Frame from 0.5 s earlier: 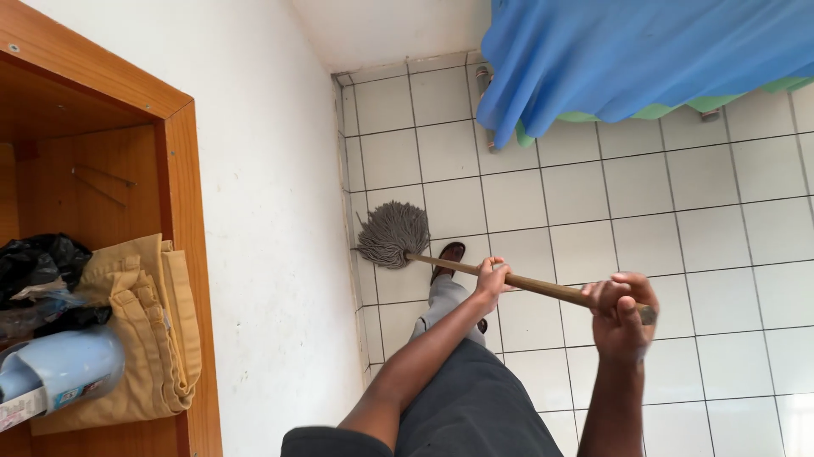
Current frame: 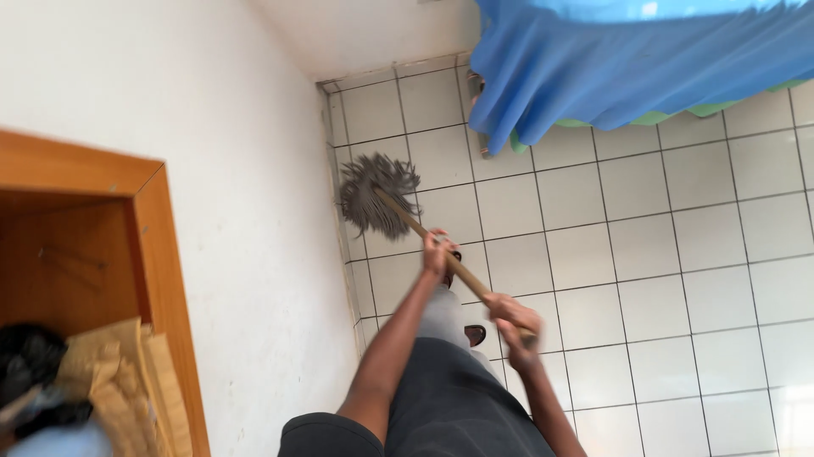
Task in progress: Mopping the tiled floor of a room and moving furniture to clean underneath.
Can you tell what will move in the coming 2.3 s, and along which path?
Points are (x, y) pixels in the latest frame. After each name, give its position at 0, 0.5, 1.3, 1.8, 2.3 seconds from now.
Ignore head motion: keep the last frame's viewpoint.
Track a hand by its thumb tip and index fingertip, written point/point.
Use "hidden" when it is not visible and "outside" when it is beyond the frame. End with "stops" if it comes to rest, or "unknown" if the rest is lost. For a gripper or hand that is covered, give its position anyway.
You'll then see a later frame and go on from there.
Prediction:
string mop with wooden handle: (415, 226) (411, 182) (443, 190) (399, 217) (375, 217)
left hand: (448, 242)/(443, 231) (452, 223)/(443, 203) (477, 213)/(478, 225) (435, 242)/(432, 250) (421, 241)/(421, 243)
right hand: (498, 320)/(502, 333) (498, 271)/(500, 282) (561, 266)/(541, 281) (495, 326)/(484, 331) (460, 305)/(455, 324)

